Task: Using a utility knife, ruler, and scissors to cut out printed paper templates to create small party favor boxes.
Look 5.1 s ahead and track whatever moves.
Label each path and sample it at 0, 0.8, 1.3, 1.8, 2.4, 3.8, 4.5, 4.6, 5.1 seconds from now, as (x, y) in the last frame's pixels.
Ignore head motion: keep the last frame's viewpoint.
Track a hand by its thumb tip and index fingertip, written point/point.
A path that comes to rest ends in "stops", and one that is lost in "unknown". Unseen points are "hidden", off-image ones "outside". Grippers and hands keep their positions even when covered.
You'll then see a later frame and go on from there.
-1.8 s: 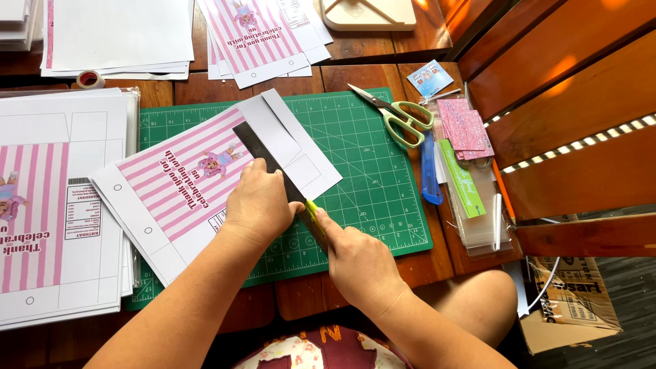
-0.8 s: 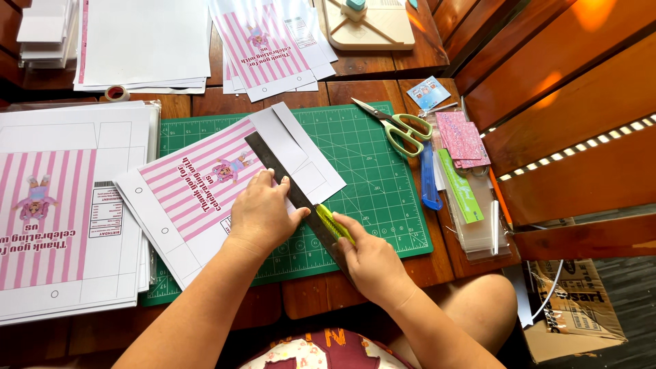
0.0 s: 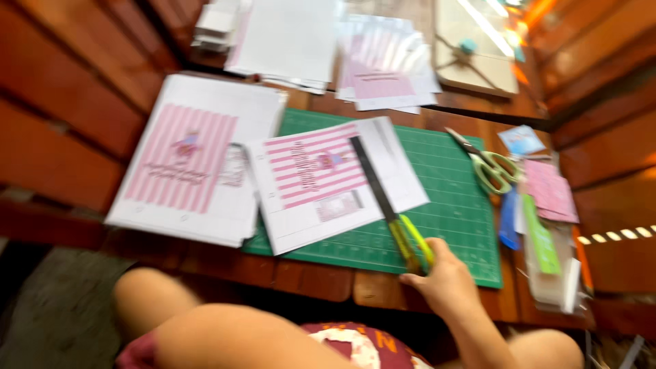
yellow utility knife: (417, 241) (428, 229) (429, 224) (478, 226) (507, 251) (408, 246) (397, 234) (398, 236) (402, 256)
dark metal ruler: (385, 205) (403, 188) (404, 186) (477, 163) (523, 169) (377, 199) (354, 201) stops
pink striped paper template: (338, 179) (309, 182) (319, 176) (349, 137) (404, 135) (376, 147) stops
right hand: (401, 280)/(423, 246) (411, 252)/(420, 248) (409, 247)/(418, 240) (452, 242)/(461, 232) (477, 264)/(486, 257) (394, 265)/(396, 260) (380, 258)/(385, 246) (382, 258)/(386, 248) (393, 279)/(389, 265)

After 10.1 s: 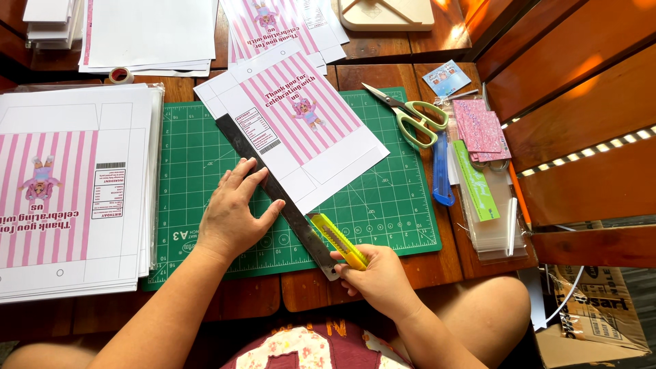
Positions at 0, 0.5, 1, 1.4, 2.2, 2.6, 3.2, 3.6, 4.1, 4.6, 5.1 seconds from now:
yellow utility knife: (339, 242) (341, 240) (308, 200) (293, 203) (290, 203) (287, 203) (289, 210) (297, 221) (306, 227) (336, 240) (308, 222)
left hand: (280, 203)/(266, 170) (283, 207)/(266, 175) (289, 212)/(269, 175) (288, 212)/(268, 177) (287, 211)/(267, 177) (286, 211)/(267, 177) (286, 210)/(268, 180) (287, 211)/(268, 180) (294, 212)/(270, 181) stops
right hand: (336, 266)/(330, 257) (336, 264)/(333, 254) (314, 220)/(309, 185) (301, 222)/(292, 190) (299, 224)/(289, 190) (297, 221)/(289, 189) (299, 228)/(291, 196) (310, 239)/(299, 208) (320, 248)/(308, 213) (342, 258)/(344, 238) (320, 241)/(309, 208)

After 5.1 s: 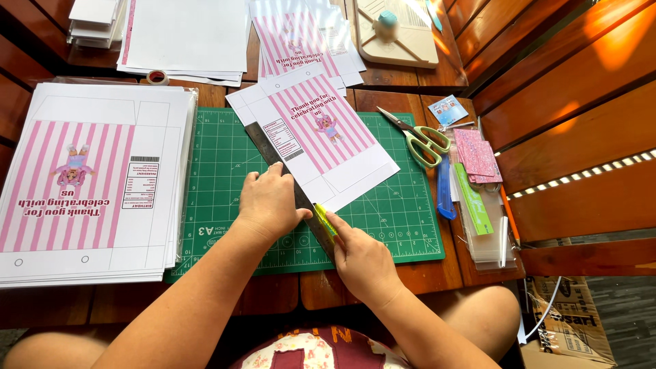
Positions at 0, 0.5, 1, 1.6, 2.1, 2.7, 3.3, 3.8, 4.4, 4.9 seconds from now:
yellow utility knife: (328, 224) (326, 225) (327, 230) (336, 255) (364, 243) (390, 236) (382, 239) stops
dark metal ruler: (300, 200) (300, 200) (300, 200) (300, 201) (303, 200) (334, 190) (329, 196) stops
left hand: (312, 215)/(289, 184) (312, 216)/(290, 185) (313, 215)/(289, 185) (308, 215)/(288, 179) (276, 182)/(263, 164) (313, 178)/(302, 157) (325, 202)/(314, 171) (326, 201)/(315, 173) stops
right hand: (338, 242)/(329, 212) (335, 243)/(327, 212) (337, 251)/(330, 220) (335, 277)/(355, 271) (343, 278)/(349, 270) (367, 259)/(365, 233) (368, 264)/(365, 246) (370, 264)/(366, 247) stops

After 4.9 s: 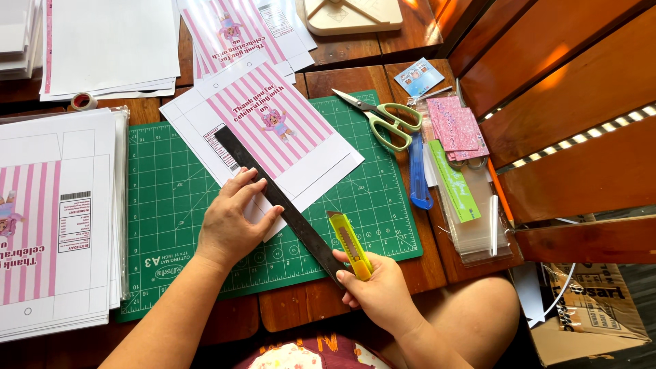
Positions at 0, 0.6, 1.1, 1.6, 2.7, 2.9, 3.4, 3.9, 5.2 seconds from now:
yellow utility knife: (351, 246) (351, 246) (350, 247) (350, 246) (351, 246) (359, 226) (289, 200) (284, 202) (285, 212)
dark metal ruler: (283, 206) (282, 206) (283, 206) (283, 205) (283, 205) (283, 206) (276, 197) stops
right hand: (339, 272)/(333, 255) (340, 272)/(333, 254) (340, 272)/(333, 256) (340, 271)/(333, 256) (342, 270)/(338, 254) (341, 253)/(350, 226) (298, 219)/(288, 190) (295, 221)/(284, 190) (298, 231)/(285, 201)

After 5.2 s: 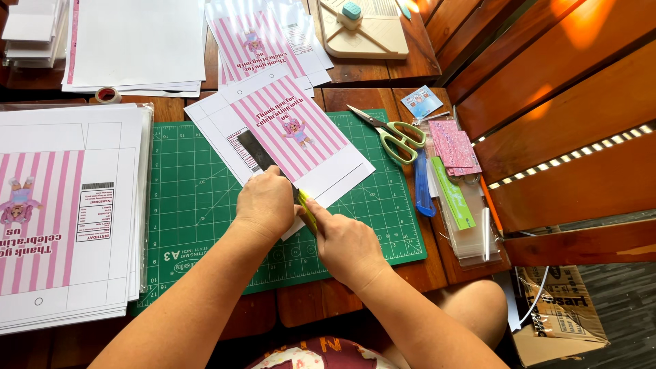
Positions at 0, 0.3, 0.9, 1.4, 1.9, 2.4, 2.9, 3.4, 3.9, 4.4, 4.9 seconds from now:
yellow utility knife: (309, 211) (316, 221) (350, 222) (332, 261) (339, 246) (409, 222) (354, 251) (334, 257) (331, 261) stops
dark metal ruler: (294, 198) (297, 199) (303, 208) (295, 201) (291, 203) (322, 180) (285, 217) (279, 225) stops
left hand: (298, 212)/(279, 191) (298, 211)/(280, 196) (302, 212)/(283, 192) (297, 224)/(265, 178) (303, 226)/(262, 171) (302, 223)/(274, 165) (274, 224)/(257, 173) (275, 229)/(262, 184) stops
right hand: (321, 230)/(308, 201) (330, 237)/(315, 209) (352, 246)/(355, 220) (339, 275)/(354, 273) (338, 273)/(348, 267) (370, 250)/(391, 246) (325, 282)/(324, 261) (313, 288)/(312, 270) stops

